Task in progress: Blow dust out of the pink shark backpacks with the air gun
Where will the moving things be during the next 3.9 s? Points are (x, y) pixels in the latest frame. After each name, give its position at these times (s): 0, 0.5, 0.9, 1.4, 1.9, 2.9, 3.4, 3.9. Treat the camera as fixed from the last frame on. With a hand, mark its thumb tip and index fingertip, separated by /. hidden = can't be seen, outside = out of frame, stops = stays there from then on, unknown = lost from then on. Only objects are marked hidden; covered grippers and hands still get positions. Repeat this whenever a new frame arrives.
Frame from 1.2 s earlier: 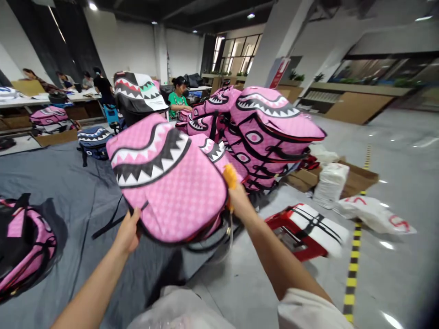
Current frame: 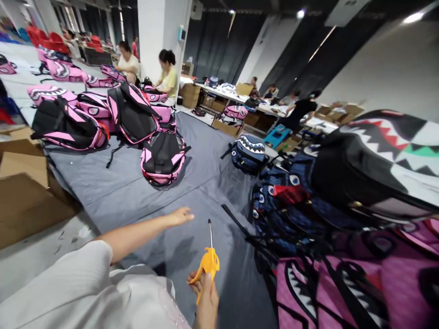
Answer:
orange air gun: (209, 263) (203, 251) (198, 243) (192, 232) (183, 228) (169, 221) (178, 222) (206, 238)
pink shark backpack: (163, 157) (164, 159) (175, 190) (177, 214) (178, 219) (179, 218) (179, 219) (173, 215)
left hand: (196, 216)/(192, 211) (174, 178)/(172, 165) (163, 196)/(165, 192) (157, 208)/(156, 195) (150, 200)/(156, 208) (151, 202)/(156, 210) (160, 210)/(158, 204) (172, 259)/(180, 235)

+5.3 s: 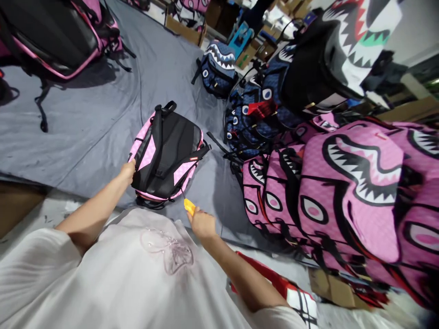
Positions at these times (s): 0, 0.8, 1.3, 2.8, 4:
orange air gun: (189, 207) (180, 198) (184, 197) (171, 216) (185, 215)
pink shark backpack: hidden (164, 161) (165, 152) (166, 147) (195, 145)
right hand: (188, 213)/(196, 214) (180, 202)/(183, 202) (181, 202)/(186, 204) (167, 222)/(173, 227) (179, 218)/(179, 217)

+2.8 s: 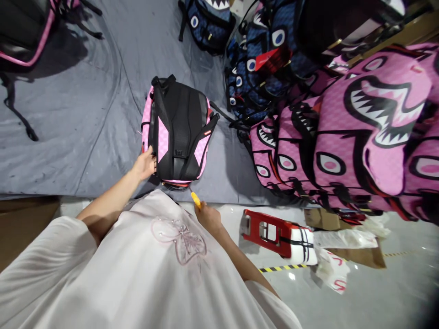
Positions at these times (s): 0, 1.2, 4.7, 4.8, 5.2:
orange air gun: (195, 199) (211, 196) (223, 191) (208, 180) (210, 179)
pink shark backpack: (177, 133) (213, 124) (199, 159) (203, 155) (210, 156)
left hand: (153, 148)/(160, 156) (219, 143)/(219, 140) (209, 135)/(201, 143) (213, 135)/(201, 142) (215, 126)/(203, 133)
right hand: (194, 206)/(200, 209) (207, 201)/(205, 199) (220, 185)/(219, 197) (215, 176)/(207, 183) (213, 176)/(205, 183)

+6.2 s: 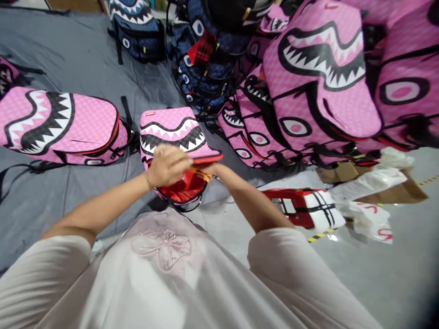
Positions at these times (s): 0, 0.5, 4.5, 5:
orange air gun: (206, 175) (211, 163) hidden (200, 178)
pink shark backpack: (176, 154) (178, 156) (368, 50) (368, 50)
pink shark backpack: (63, 126) (63, 126) hidden (105, 115)
left hand: (186, 171)/(190, 165) (178, 201)/(176, 199) unknown
right hand: (192, 167)/(197, 175) (199, 164)/(205, 160) unknown

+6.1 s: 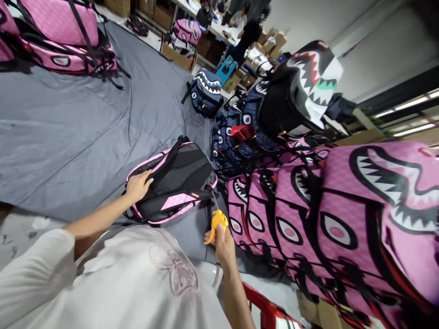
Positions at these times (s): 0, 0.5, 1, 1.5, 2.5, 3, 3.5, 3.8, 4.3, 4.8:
orange air gun: (219, 222) (171, 191) (180, 168) (192, 193) (228, 210) (197, 239) (173, 240) (173, 230) (174, 230) (176, 236)
pink shark backpack: (171, 183) (169, 185) (166, 184) (168, 184) (175, 185) (177, 181) (175, 178) (176, 175) stops
left hand: (151, 179)/(151, 172) (135, 174)/(141, 179) (141, 178)/(143, 178) (155, 193)/(155, 179) (173, 209)/(176, 198) (164, 198)/(165, 190) (148, 181)/(147, 182) (149, 178)/(152, 180) (154, 175)/(161, 182) (149, 171)/(159, 181)
right hand: (218, 224)/(211, 226) (176, 184)/(179, 188) (178, 175)/(180, 180) (195, 190)/(198, 193) (225, 210)/(222, 215) (196, 245)/(198, 246) (169, 246)/(174, 251) (168, 236)/(174, 239) (169, 234)/(172, 238) (172, 241)/(175, 245)

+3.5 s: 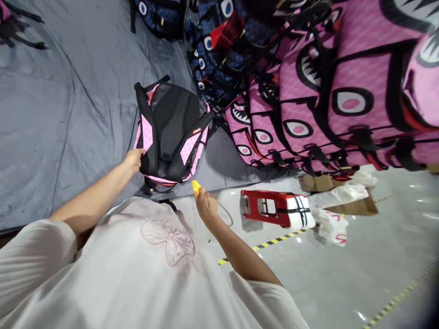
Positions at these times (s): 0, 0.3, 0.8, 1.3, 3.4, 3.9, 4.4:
orange air gun: (196, 187) (192, 181) (193, 181) (198, 184) (191, 193) (196, 195) (200, 198)
pink shark backpack: (171, 133) (171, 131) (174, 128) (173, 127) (159, 107) (151, 125) (153, 129)
left hand: (147, 150)/(147, 152) (147, 147)/(150, 148) (150, 141)/(160, 145) (142, 139)/(158, 145) (160, 141)/(161, 148) (159, 168)/(157, 170) (143, 171)/(150, 156)
right hand: (195, 193)/(201, 195) (191, 187)/(196, 187) (191, 186)/(195, 187) (196, 189)/(200, 190) (184, 193)/(185, 193) unknown

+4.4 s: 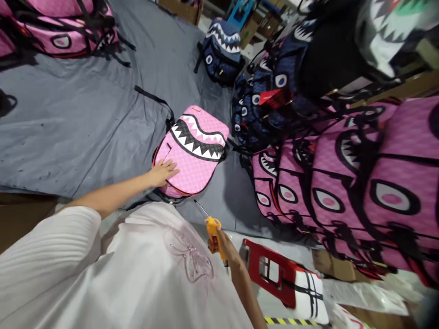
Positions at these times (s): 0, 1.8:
pink shark backpack: (192, 151) (208, 160)
left hand: (169, 183)/(180, 173) (207, 148)/(195, 153)

